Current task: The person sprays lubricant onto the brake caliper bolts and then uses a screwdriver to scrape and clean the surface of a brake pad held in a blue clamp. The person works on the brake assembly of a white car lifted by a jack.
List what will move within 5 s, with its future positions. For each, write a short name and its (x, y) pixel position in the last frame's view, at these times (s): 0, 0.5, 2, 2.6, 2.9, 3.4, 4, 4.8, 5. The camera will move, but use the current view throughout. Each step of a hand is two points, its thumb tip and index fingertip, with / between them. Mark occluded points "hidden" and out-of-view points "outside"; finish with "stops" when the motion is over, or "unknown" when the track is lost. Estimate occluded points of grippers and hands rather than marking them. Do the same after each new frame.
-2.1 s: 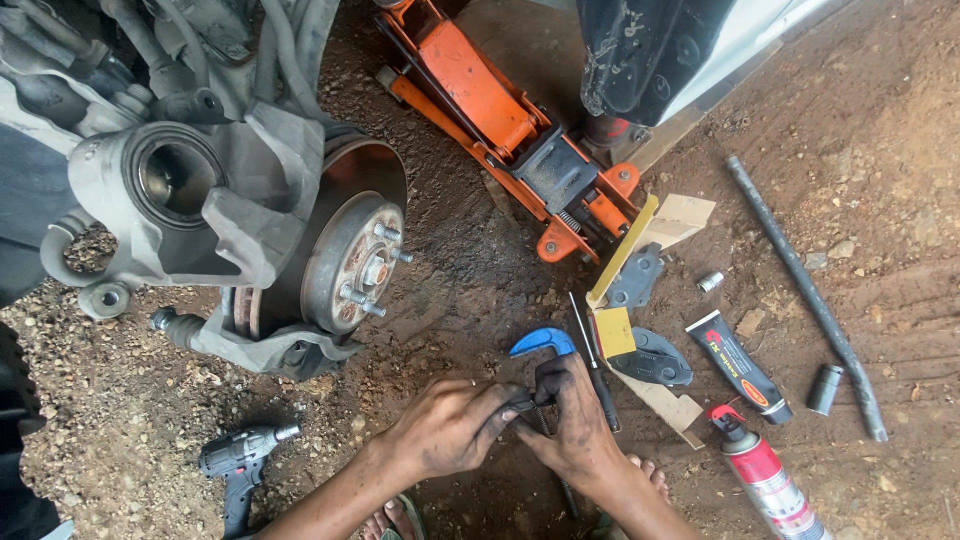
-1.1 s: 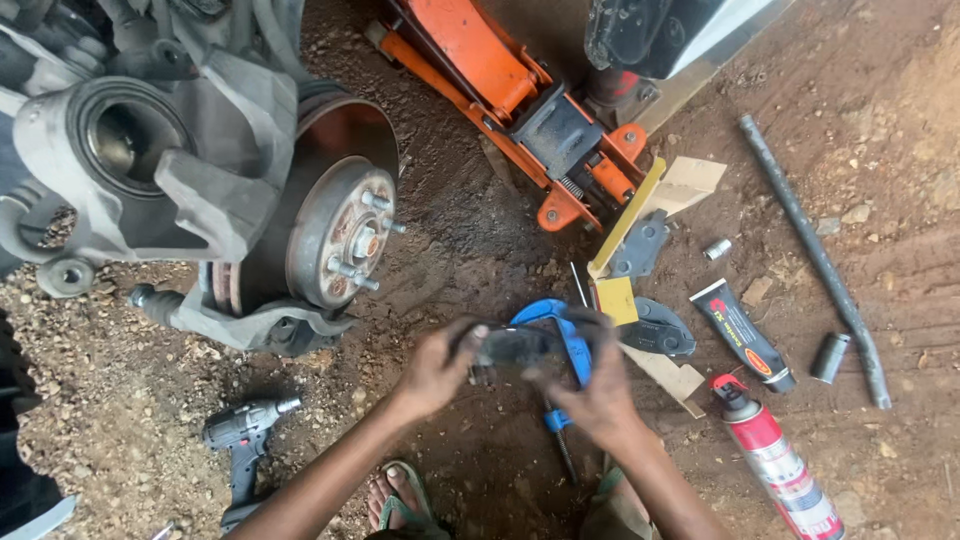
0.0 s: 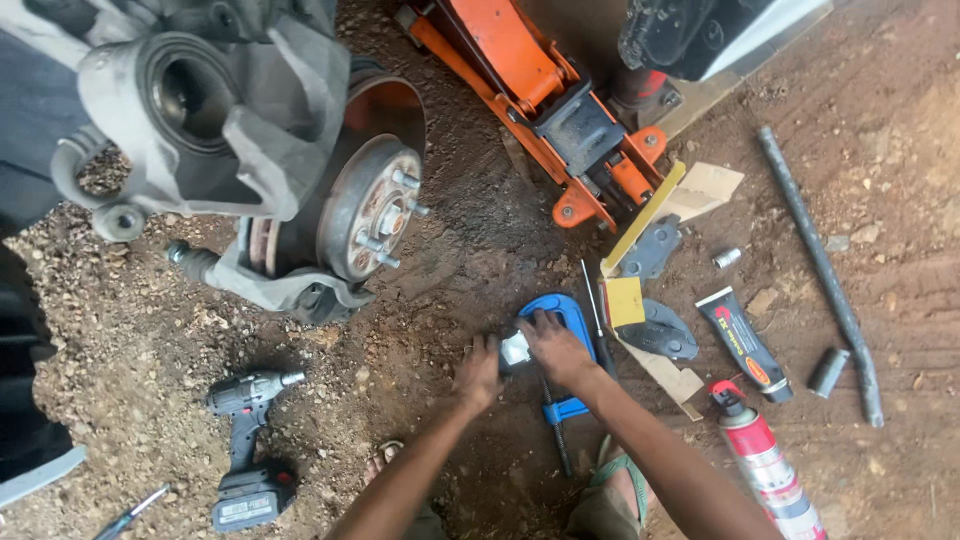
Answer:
worn dark brake pad: (516, 349) (490, 327) (467, 331) (461, 333) (466, 332) stops
long screwdriver with dark brown handle: (600, 332) (595, 317) (517, 389) (527, 399) (527, 398) (533, 400) stops
left hand: (501, 386)/(494, 349) (492, 328)/(481, 310) (418, 326)/(452, 324) (417, 331)/(436, 316) (419, 332)/(435, 317) (423, 334)/(440, 321) (425, 336)/(450, 326) (457, 334)/(436, 340) (453, 327)/(458, 327)
right hand: (534, 353)/(520, 331) (562, 343)/(580, 352) (566, 464)/(563, 439) (595, 479)/(586, 441) (593, 467)/(606, 439) (592, 481)/(582, 449) (586, 476)/(593, 446) (586, 476)/(569, 441) (577, 468)/(566, 435)

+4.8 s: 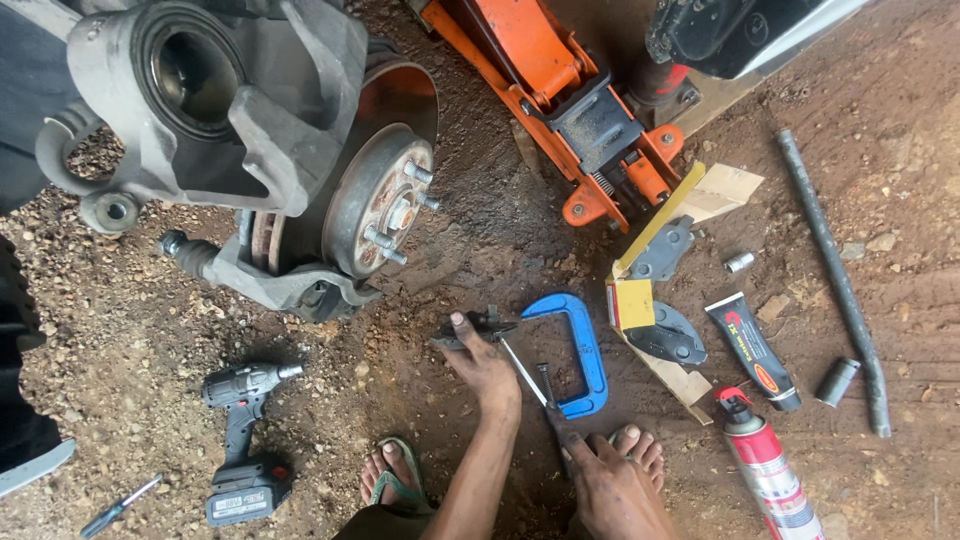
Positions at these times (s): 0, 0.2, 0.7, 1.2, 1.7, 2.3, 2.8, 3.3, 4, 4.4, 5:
worn dark brake pad: (475, 334) (474, 335) (503, 358) (480, 343) (397, 429) outside hidden hidden (447, 362) (516, 372) (482, 381)
long screwdriver with dark brown handle: (545, 402) (542, 400) (578, 373) (593, 410) (565, 392) (549, 408) (588, 396) (570, 402) stops
small flat screwdriver with blue-black handle: (120, 507) (120, 507) (120, 507) (120, 507) (120, 507) (120, 507) (120, 507) (250, 472) (592, 380) (579, 369) (537, 426)
left hand: (459, 333)/(437, 337) (455, 326)/(460, 325) (483, 350)/(483, 348) (428, 341)/(470, 326) (405, 424)/(399, 425) outside (154, 500)/(139, 490) (148, 487)/(127, 484) (466, 364)/(474, 362) (471, 332)/(490, 338) (446, 374)/(461, 373)
right hand: (586, 479)/(569, 442) (578, 471)/(567, 437) (591, 437)/(589, 404) (590, 441)/(607, 438) (572, 397)/(584, 363) (556, 386)/(564, 374) (619, 414)/(622, 401) (606, 420)/(617, 415) (565, 387)/(566, 422) (579, 389)/(578, 379) (537, 444)/(544, 437)

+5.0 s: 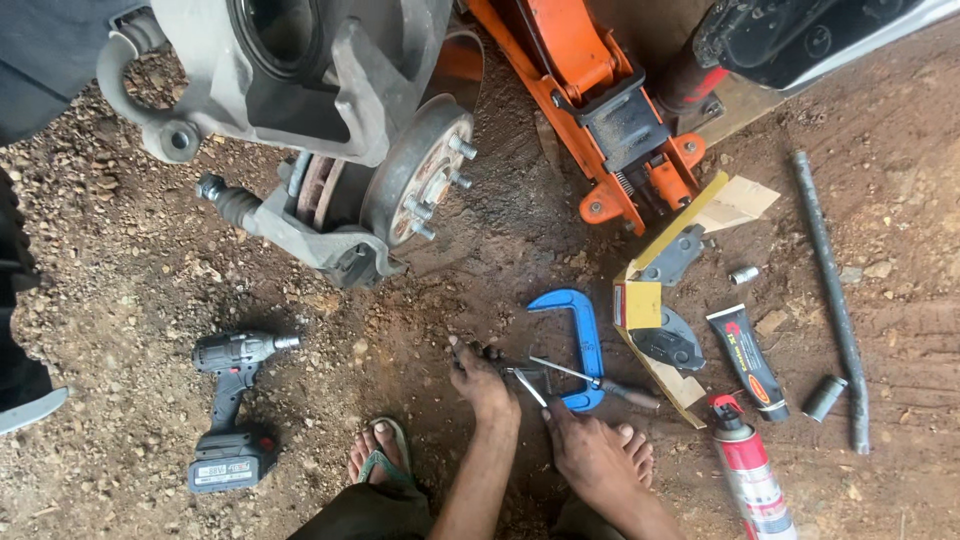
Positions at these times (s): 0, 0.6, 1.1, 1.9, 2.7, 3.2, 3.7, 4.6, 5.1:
worn dark brake pad: (492, 361) (497, 359) (497, 358) (510, 369) (508, 363) (491, 364) (471, 358) (492, 358) (514, 362)
small flat screwdriver with blue-black handle: (546, 408) (552, 420) (550, 423) (573, 396) (576, 408) (543, 405) (542, 403) (601, 365) (592, 373)
left hand: (457, 350)/(470, 352) (456, 342)/(479, 345) (464, 348)/(481, 346) (484, 315)/(501, 318) (465, 336)/(488, 340) (448, 347)/(480, 350) (479, 358)/(458, 343) (468, 329)/(473, 328) (491, 309)/(512, 306)
right hand: (547, 426)/(551, 420) (558, 443)/(554, 425) (555, 445)/(563, 438) (539, 415)/(538, 400) (577, 429)/(575, 419) (562, 442)/(547, 402) (576, 456)/(542, 397) (591, 384)/(593, 383) (526, 393)/(529, 359)

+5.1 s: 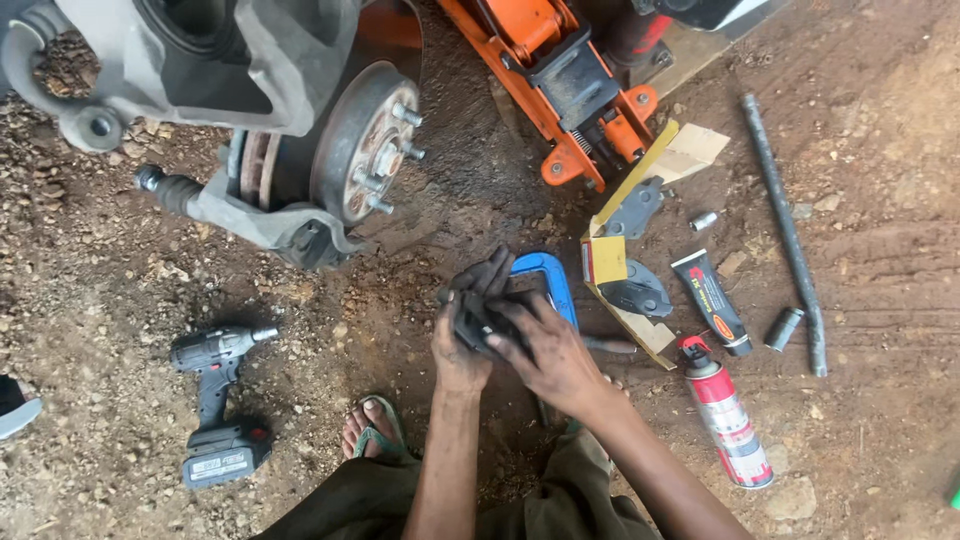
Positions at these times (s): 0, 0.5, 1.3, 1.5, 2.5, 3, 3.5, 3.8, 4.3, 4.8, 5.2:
worn dark brake pad: (483, 324) (463, 326) (476, 324) (477, 323) (457, 325) (458, 324) (465, 318) (467, 316) (476, 321) (480, 323) (466, 320)
small flat screwdriver with blue-black handle: (565, 329) (558, 337) (562, 333) (556, 348) (507, 360) (508, 358) (523, 348) (553, 332) (520, 353) (513, 352) (512, 356)
thin metal brake pad shim: (510, 310) (565, 311) (641, 312) stops
left hand: (454, 275)/(475, 270) (418, 296)/(438, 308) (430, 296)/(443, 313) (415, 297)/(436, 310) (424, 330)/(413, 340) (438, 324)/(430, 313) (450, 311)/(441, 308) (472, 311)/(448, 314) (433, 318)/(427, 338) (438, 310)/(471, 302) (459, 307)/(431, 311)
right hand: (499, 352)/(499, 320) (577, 355)/(577, 347) (537, 380)/(558, 349) (552, 372)/(566, 349) (547, 404)/(524, 384) (548, 408)/(526, 389) (546, 393)/(530, 378) (557, 365)/(542, 346) (555, 399)/(525, 376) (546, 402)/(538, 380) (535, 389)/(515, 387)

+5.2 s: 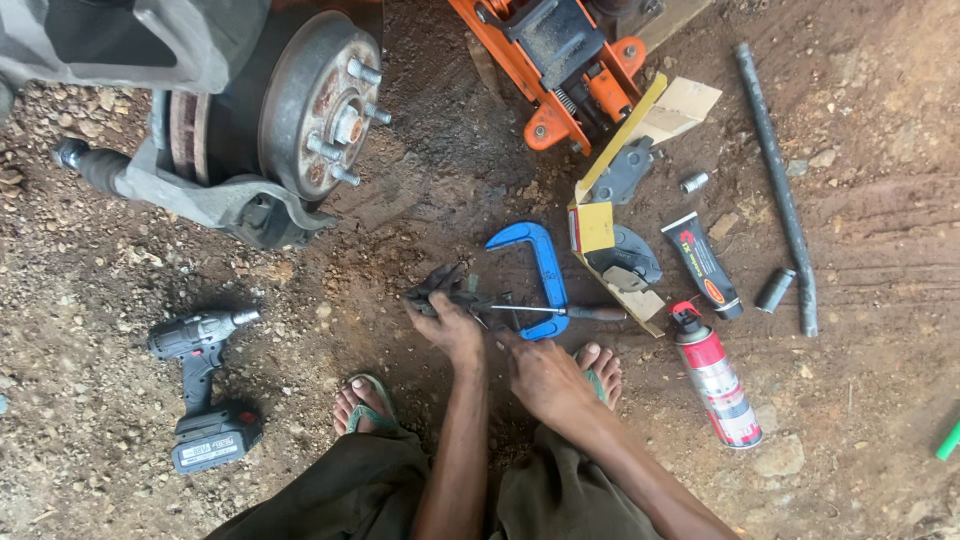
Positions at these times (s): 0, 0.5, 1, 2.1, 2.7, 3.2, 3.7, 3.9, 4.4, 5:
worn dark brake pad: (447, 297) (460, 280) (480, 282) (472, 334) (457, 318) (501, 318) (523, 326) (528, 330) (492, 351) (448, 333)
small flat screwdriver with blue-black handle: (494, 332) (505, 310) (566, 275) (509, 367) (580, 331) (580, 322) (615, 316) (618, 313) (599, 375) (565, 354)
left hand: (439, 284)/(411, 290) (461, 268)/(445, 266) (474, 290)/(450, 290) (449, 285)/(453, 304) (393, 317)/(425, 271) (443, 313)/(489, 303) (494, 357)/(509, 309) (521, 362)/(520, 317) (432, 354)/(487, 307) (408, 325)/(446, 312)
right hand: (518, 365)/(499, 363) (521, 339)/(504, 326) (560, 296)/(557, 274) (563, 406)/(522, 384) (554, 331)/(551, 315) (563, 327)/(580, 349) (593, 319)/(591, 327) (597, 316)/(587, 336) (563, 390)/(560, 359) (574, 392)/(564, 354)

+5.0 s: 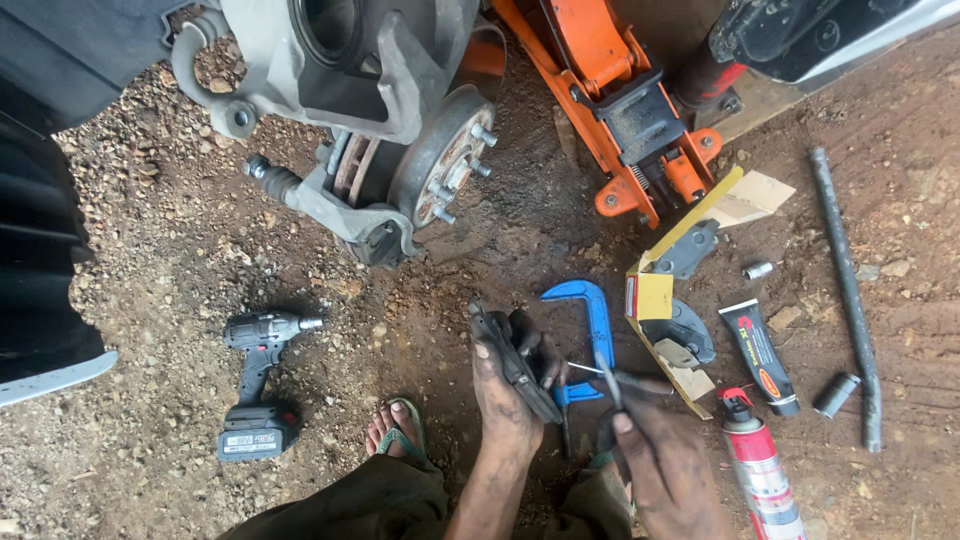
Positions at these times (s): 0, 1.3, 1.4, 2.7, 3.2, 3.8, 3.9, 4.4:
worn dark brake pad: (514, 364) (509, 366) (508, 369) (469, 368) (462, 382) (482, 362) (482, 347) (469, 349)
small flat screwdriver with blue-black handle: (619, 408) (592, 448) (589, 448) (541, 434) (544, 455) (568, 396) (579, 398) (540, 394)
left hand: (482, 349)/(514, 345) (463, 331)/(491, 342) (466, 333)/(493, 344) (413, 353)/(460, 351) (406, 380)/(460, 363) (419, 349)/(465, 333) (421, 337)/(451, 329) (431, 336)/(445, 337)
right hand: (624, 448)/(619, 408) (603, 488)/(602, 455) (607, 497)/(600, 457) (582, 501)/(553, 443) (595, 523)/(563, 472) (594, 467)/(578, 404) (600, 469)/(589, 408) (586, 469)/(558, 418)

